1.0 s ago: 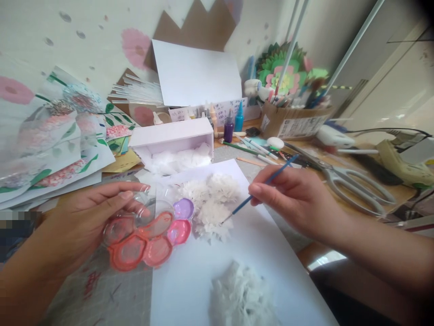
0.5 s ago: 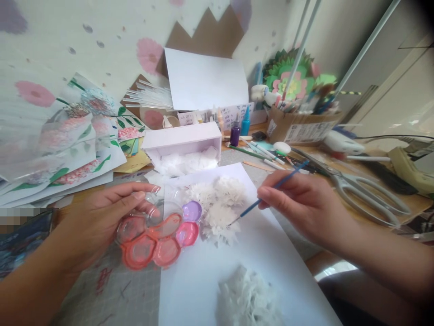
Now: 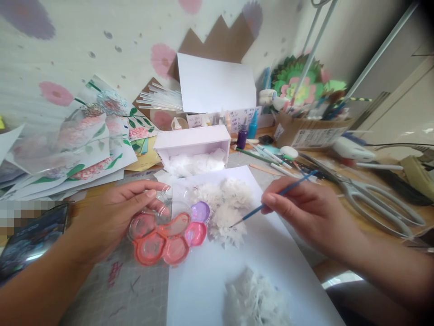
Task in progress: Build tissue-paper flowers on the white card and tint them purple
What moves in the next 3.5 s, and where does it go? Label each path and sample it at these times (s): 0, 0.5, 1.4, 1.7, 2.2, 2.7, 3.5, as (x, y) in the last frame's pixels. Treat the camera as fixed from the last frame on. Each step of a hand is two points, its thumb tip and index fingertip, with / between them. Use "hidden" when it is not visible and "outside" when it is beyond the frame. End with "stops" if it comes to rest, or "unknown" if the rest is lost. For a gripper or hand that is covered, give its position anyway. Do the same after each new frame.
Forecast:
thin blue paintbrush: (273, 199) (273, 199) (269, 205) (268, 204) (270, 203) (275, 198) (268, 210)
clear flower-shaped paint palette: (169, 225) (171, 225) (171, 227) (171, 227) (172, 228) (171, 227) (180, 239)
left hand: (158, 189)/(161, 188) (159, 189)/(163, 189) (161, 193)/(166, 191) (162, 193)/(166, 190) (162, 192)/(167, 191) (161, 193)/(166, 191) (166, 195)/(176, 196)
right hand: (264, 196)/(268, 210) (260, 198)/(264, 211) (256, 203)/(260, 214) (257, 202)/(260, 212) (261, 204)/(261, 215) (263, 198)/(263, 209) (254, 216)/(249, 220)

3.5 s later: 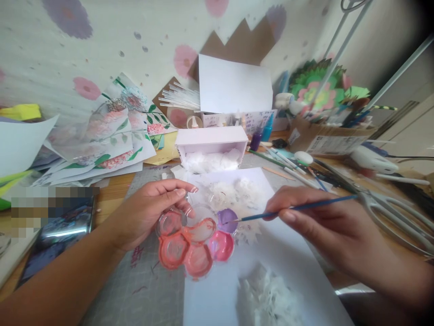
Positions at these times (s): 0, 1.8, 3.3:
thin blue paintbrush: (290, 209) (294, 194) (292, 194)
clear flower-shaped paint palette: (197, 231) hidden (190, 224)
right hand: (276, 214)/(269, 218) (288, 188)/(287, 203) (287, 189)/(285, 204)

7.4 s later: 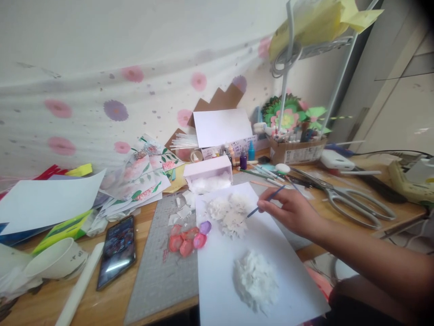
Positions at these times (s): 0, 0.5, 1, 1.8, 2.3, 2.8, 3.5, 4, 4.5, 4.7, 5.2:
thin blue paintbrush: (266, 201) (260, 202) (261, 200) (259, 197) (252, 204) (249, 207) (257, 196) stops
clear flower-shaped paint palette: (188, 234) (188, 234) (188, 234) (192, 239) (198, 241) (199, 246) (198, 247) (197, 249) stops
right hand: (259, 202)/(261, 210) (253, 202)/(255, 210) (254, 199)/(255, 208) (254, 197)/(256, 204) (246, 206)/(246, 210) (243, 209)/(244, 213) (252, 194)/(257, 200) stops

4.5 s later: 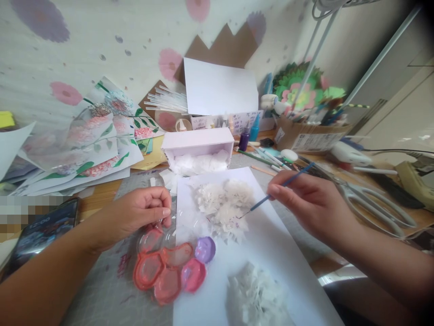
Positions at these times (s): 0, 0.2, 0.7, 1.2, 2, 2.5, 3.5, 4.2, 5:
thin blue paintbrush: (275, 191) (276, 190) (274, 193) (277, 192) (283, 193) (282, 195) (283, 199) (275, 210) (274, 194)
clear flower-shaped paint palette: (174, 254) (174, 255) (173, 255) (173, 256) (172, 257) (171, 258) (171, 259) (175, 262) (174, 262)
right hand: (269, 187)/(272, 197) (268, 187)/(271, 196) (267, 190)/(271, 200) (268, 190)/(273, 200) (272, 190)/(275, 201) (273, 191)/(277, 202) (274, 196)/(279, 206) (269, 209)/(270, 218) (269, 185)/(273, 197)

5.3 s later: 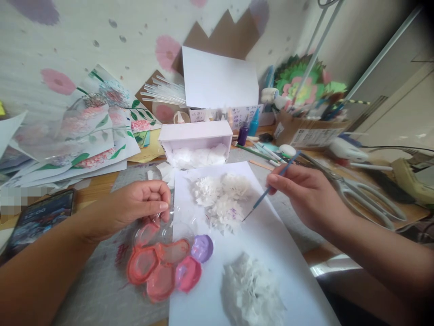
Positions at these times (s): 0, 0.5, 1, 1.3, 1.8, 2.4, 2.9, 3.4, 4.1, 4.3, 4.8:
right hand: (266, 176)/(271, 190) (267, 177)/(272, 190) (265, 179)/(271, 191) (268, 177)/(272, 190) (266, 179)/(270, 191) (265, 182)/(270, 193) (262, 183)/(267, 195) (262, 186)/(265, 196) (260, 186)/(263, 196) (261, 185)/(265, 194) (263, 183)/(268, 193)

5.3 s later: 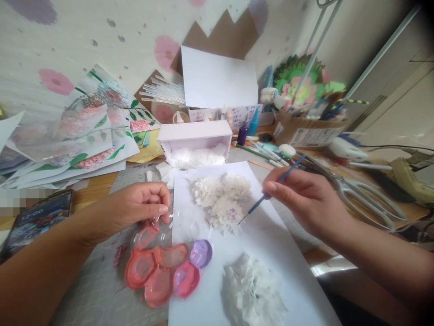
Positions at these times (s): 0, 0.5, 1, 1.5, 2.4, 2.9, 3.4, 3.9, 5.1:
thin blue paintbrush: (271, 190) (273, 191) (273, 197) (273, 201) (273, 202) (278, 199) (256, 235) (290, 200) (268, 227)
clear flower-shaped paint palette: (168, 254) (168, 255) (167, 256) (167, 255) (166, 255) (170, 255) (174, 259) (174, 255) (177, 255)
left hand: (170, 208)/(164, 211) (170, 208)/(164, 211) (170, 209)/(164, 212) (170, 209)/(164, 211) (170, 208)/(162, 212) (172, 208)/(166, 212) (175, 213)/(169, 216) (176, 211)/(172, 212) (176, 213)/(175, 212)
right hand: (263, 184)/(267, 195) (263, 188)/(269, 199) (261, 198)/(267, 206) (261, 202)/(268, 212) (260, 205)/(269, 215) (262, 206)/(269, 215) (242, 244)/(242, 252) (278, 203)/(283, 207) (260, 232)/(260, 236)

